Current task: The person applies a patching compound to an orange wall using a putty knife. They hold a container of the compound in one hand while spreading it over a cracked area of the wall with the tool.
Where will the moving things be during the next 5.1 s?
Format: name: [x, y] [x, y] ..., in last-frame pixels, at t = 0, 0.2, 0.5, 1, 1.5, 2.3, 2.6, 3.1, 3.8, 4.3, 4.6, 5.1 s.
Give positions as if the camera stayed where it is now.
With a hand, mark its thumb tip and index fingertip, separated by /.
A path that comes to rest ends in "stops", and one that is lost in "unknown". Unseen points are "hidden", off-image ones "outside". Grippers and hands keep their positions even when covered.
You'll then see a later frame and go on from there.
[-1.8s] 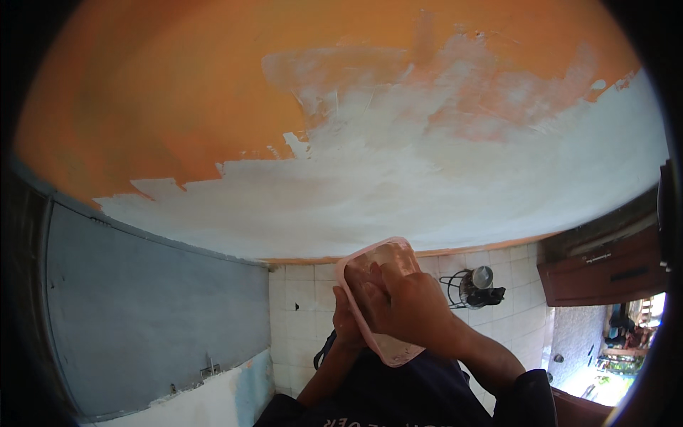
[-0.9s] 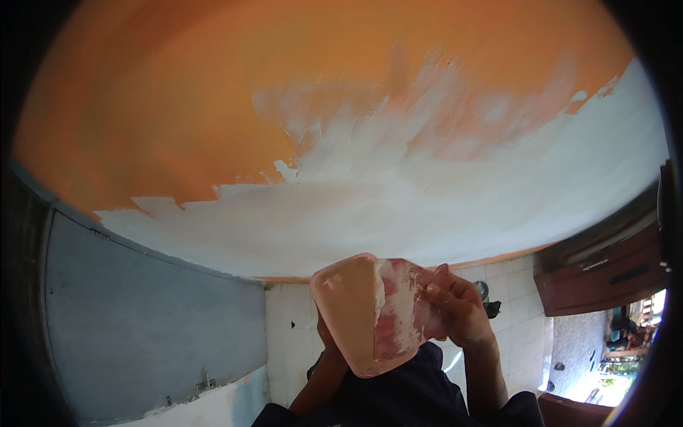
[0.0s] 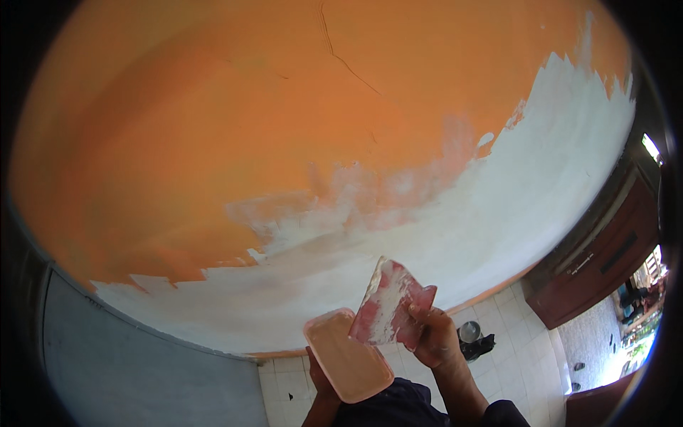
pink plastic tub of compound: [348, 357] [350, 356] [350, 355] [344, 360] [331, 362] [312, 355] [308, 356] [315, 352] [310, 360] [308, 359] [303, 359] [297, 362]
red plastic putty knife: [393, 305] [403, 285] [394, 282] [383, 288] [401, 250] [357, 205] [343, 202] [335, 234] [332, 229] [322, 244] [321, 234] [322, 280]
left hand: [311, 347]/[331, 328] [310, 348]/[332, 328] [310, 349]/[333, 330] [303, 353]/[331, 332] [291, 357]/[315, 341] [274, 354]/[295, 337] [270, 355]/[288, 337] [276, 351]/[296, 333] [271, 357]/[291, 340] [270, 358]/[290, 341] [267, 360]/[285, 343] [263, 362]/[278, 344]
right hand: [413, 305]/[400, 298] [423, 290]/[410, 284] [417, 287]/[403, 281] [407, 299]/[393, 280] [401, 278]/[394, 273] [346, 234]/[354, 211] [324, 232]/[323, 208] [338, 261]/[325, 237] [330, 252]/[325, 237] [322, 268]/[311, 259] [310, 267]/[303, 244] [322, 305]/[316, 293]

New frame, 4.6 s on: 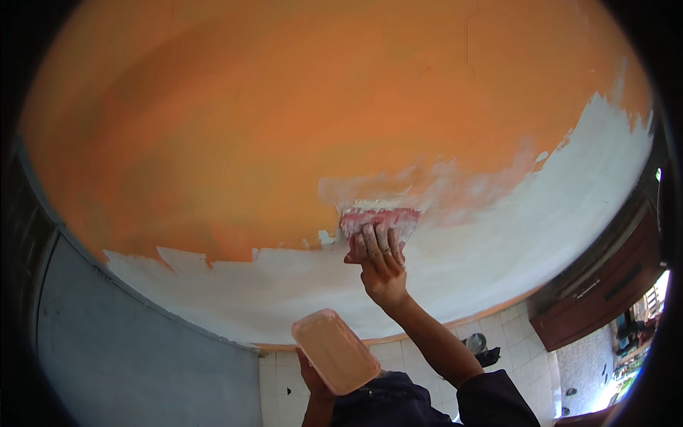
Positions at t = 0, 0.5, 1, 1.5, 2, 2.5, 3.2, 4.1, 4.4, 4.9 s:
pink plastic tub of compound: [335, 351] [326, 354] [317, 356] [310, 361] [312, 358] [310, 359] [308, 356] [312, 362] [306, 364] [306, 367]
red plastic putty knife: [377, 228] [376, 272] [357, 265] [384, 224] [358, 290] [366, 234] [377, 234] [427, 241] [370, 233] [359, 320]
left hand: [298, 350]/[319, 333] [292, 351]/[309, 334] [285, 357]/[299, 339] [277, 366]/[295, 344] [281, 362]/[292, 344] [278, 363]/[292, 343] [278, 361]/[291, 340] [281, 364]/[297, 342] [276, 370]/[289, 348] [276, 372]/[291, 350]
right hand: [361, 259]/[359, 236] [372, 298]/[369, 285] [351, 288]/[344, 271] [374, 253]/[371, 238] [357, 311]/[351, 299] [363, 262]/[353, 246] [366, 257]/[361, 240] [411, 260]/[417, 251] [362, 259]/[355, 241] [361, 337]/[356, 332]

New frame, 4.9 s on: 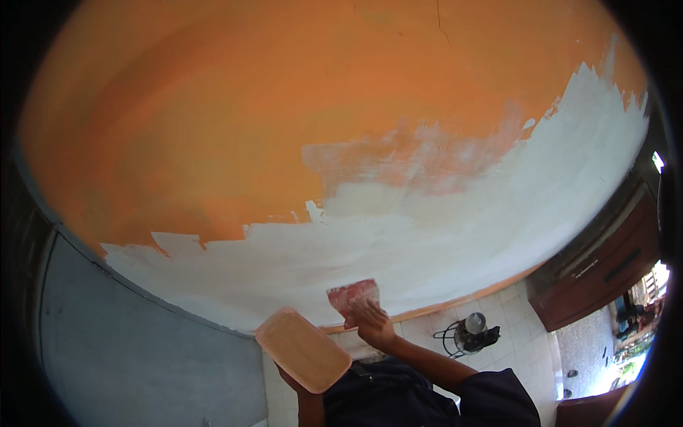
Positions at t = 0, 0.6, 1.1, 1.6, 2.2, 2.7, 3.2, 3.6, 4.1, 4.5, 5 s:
red plastic putty knife: [353, 299] [353, 276] [395, 242] [341, 282] [369, 202] [346, 275] [433, 176] [366, 286] [383, 229] [345, 296] [364, 256]
left hand: [274, 357]/[287, 334] [278, 353]/[291, 329] [274, 350]/[288, 327] [272, 353]/[284, 329] [274, 352]/[287, 330] [272, 356]/[286, 332] [273, 357]/[285, 334] [271, 357]/[282, 334] [271, 356]/[283, 335] [271, 344]/[287, 320] [271, 353]/[286, 330]
right hand: [356, 317]/[351, 311] [358, 297]/[347, 285] [393, 264]/[390, 253] [347, 301]/[336, 293] [367, 232]/[361, 213] [349, 295]/[341, 284] [429, 204]/[428, 187] [374, 306]/[364, 295] [379, 249]/[373, 233] [350, 310]/[341, 297] [363, 275]/[357, 264]

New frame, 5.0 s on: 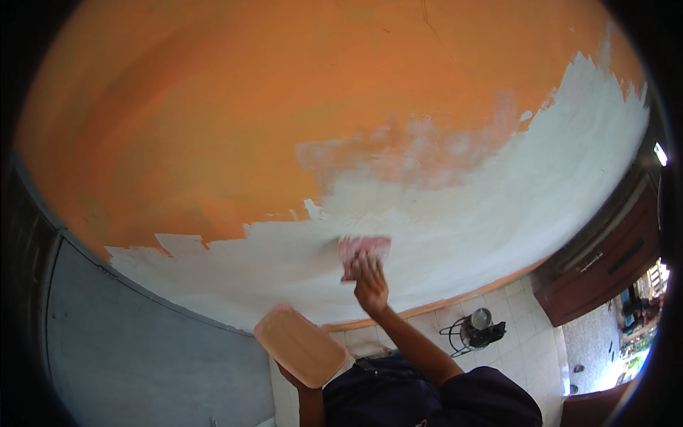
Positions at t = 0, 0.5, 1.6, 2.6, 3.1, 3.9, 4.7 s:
pink plastic tub of compound: [300, 346] [295, 346] [292, 350] [287, 344] [291, 348] [285, 350] [297, 351]
red plastic putty knife: [363, 254] [391, 238] [343, 217] [348, 304] [346, 247] [338, 308] [368, 301]
left hand: [274, 353]/[289, 329] [271, 353]/[287, 331] [266, 356]/[279, 330] [262, 352]/[275, 325] [267, 360]/[279, 336] [262, 362]/[276, 334] [272, 359]/[283, 336]
right hand: [362, 273]/[356, 261] [388, 257]/[387, 242] [351, 242]/[336, 222] [352, 317]/[344, 304] [346, 274]/[336, 259] [350, 322]/[339, 313] [382, 311]/[376, 301]

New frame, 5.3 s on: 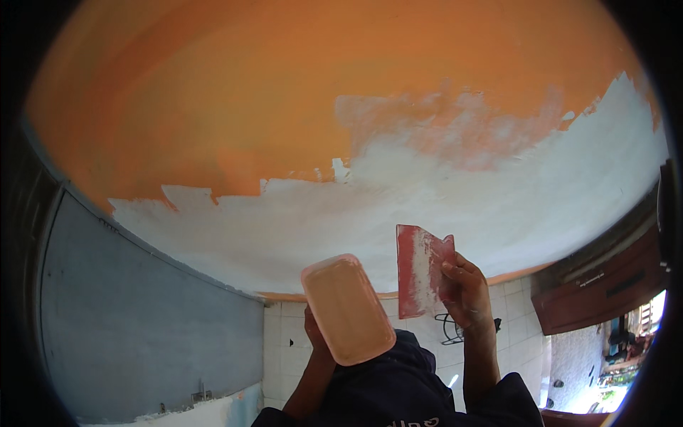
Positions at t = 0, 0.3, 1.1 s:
pink plastic tub of compound: [348, 310] [360, 313] [372, 317]
red plastic putty knife: [423, 271] [441, 278] [399, 306]
left hand: [310, 301]/[329, 286] [313, 299]/[342, 280] [325, 302]/[358, 288]
right hand: [446, 262]/[434, 252] [463, 269]/[454, 259] [414, 307]/[426, 276]

